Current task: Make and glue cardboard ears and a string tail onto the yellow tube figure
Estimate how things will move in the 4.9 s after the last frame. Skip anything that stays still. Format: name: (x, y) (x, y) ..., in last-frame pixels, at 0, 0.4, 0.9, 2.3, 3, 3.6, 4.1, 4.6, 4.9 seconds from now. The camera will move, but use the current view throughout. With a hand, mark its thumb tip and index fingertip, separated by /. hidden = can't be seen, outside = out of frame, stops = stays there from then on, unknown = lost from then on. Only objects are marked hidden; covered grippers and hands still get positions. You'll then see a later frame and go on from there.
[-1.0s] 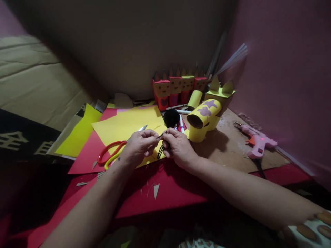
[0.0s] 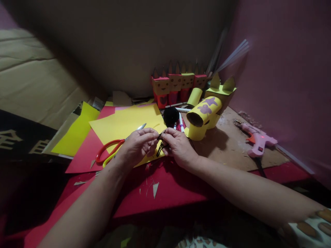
black string bundle: (160, 145) (161, 146) (161, 147) (162, 149) (162, 150) (161, 147) (159, 148) (162, 142) (166, 140)
left hand: (161, 135)/(157, 137) (162, 139)/(158, 139) (160, 140)/(158, 142) (157, 141)/(156, 142) (160, 139)/(159, 141) (158, 137)/(158, 140) (158, 136)/(156, 131) (151, 133)/(153, 125) (147, 134)/(151, 131)
right hand: (160, 135)/(166, 141) (160, 136)/(165, 142) (158, 138)/(163, 144) (158, 137)/(163, 144) (159, 136)/(163, 143) (162, 130)/(160, 138) (159, 131)/(153, 134) unknown

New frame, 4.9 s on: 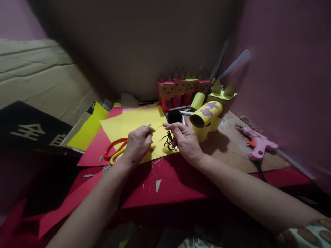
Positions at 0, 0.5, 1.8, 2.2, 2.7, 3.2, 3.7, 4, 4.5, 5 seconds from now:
black string bundle: (169, 140) (169, 139) (168, 143) (163, 142) (167, 144) (166, 144) (167, 143) (166, 144) (164, 142) (163, 136)
left hand: (152, 134)/(156, 131) (168, 138)/(166, 141) (163, 136)/(160, 138) (159, 131)/(157, 135) (162, 135)/(160, 141) (166, 134)/(167, 134) (169, 133)/(163, 134) (169, 135)/(163, 136) (169, 137)/(166, 131) (160, 137)/(164, 138)
right hand: (170, 124)/(166, 130) (170, 122)/(164, 129) (169, 126)/(166, 131) (165, 134)/(165, 130) (164, 134)/(166, 137) (164, 136)/(167, 137) (165, 133)/(167, 134) (166, 134)/(168, 135) (165, 133)/(170, 136) (163, 136)/(165, 136)

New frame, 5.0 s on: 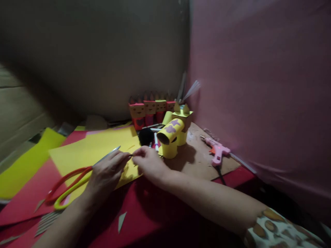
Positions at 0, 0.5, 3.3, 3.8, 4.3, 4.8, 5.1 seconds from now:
black string bundle: (131, 158) (145, 156) hidden hidden (164, 152) stops
pink hot glue gun: (217, 149) (220, 150) (199, 144) (199, 143) (224, 144) (217, 144) (215, 146)
left hand: (129, 160)/(134, 160) (148, 148)/(145, 149) unknown
right hand: (131, 159)/(133, 158) (219, 150)/(226, 149) (192, 158)/(193, 161) (191, 158)/(191, 159) (208, 154)/(208, 153) (213, 135)/(209, 137) (212, 159)/(217, 148)

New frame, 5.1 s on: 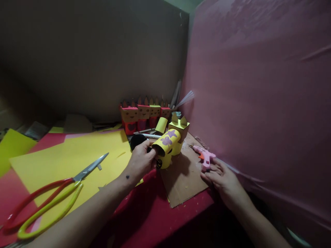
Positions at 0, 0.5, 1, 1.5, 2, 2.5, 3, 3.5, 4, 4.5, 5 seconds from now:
black string bundle: (159, 163) (147, 156) (158, 172) (159, 179) (165, 178) (167, 180) (148, 162) (156, 158) (158, 157) stops
left hand: (161, 148)/(161, 148) (155, 157)/(154, 151) (159, 174)/(161, 179) (162, 180)/(168, 178) (160, 185)/(163, 161) (157, 191)/(168, 173) (150, 150)/(152, 146) (155, 147)/(157, 146) (158, 145)/(159, 146) (157, 150)/(162, 149) (160, 149)/(162, 150)
right hand: (205, 170)/(208, 159) (189, 164)/(185, 160) (163, 174)/(157, 169) (168, 176)/(163, 179) (169, 176)/(170, 176) (168, 179)/(171, 178) (172, 163)/(173, 162) (157, 163)/(158, 165) (164, 161)/(158, 160) (162, 162)/(154, 151) (161, 162)/(153, 152)

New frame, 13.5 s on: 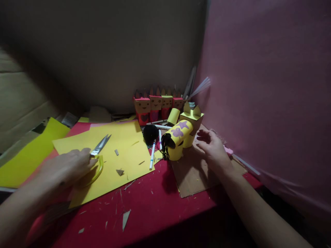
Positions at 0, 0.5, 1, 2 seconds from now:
black string bundle: (166, 145) (163, 147) (142, 127) hidden
yellow tube animal figure: (181, 133) (181, 134) (172, 130) hidden
right hand: (197, 141)/(198, 132) (190, 137)/(190, 124) (183, 152)/(181, 135) unknown

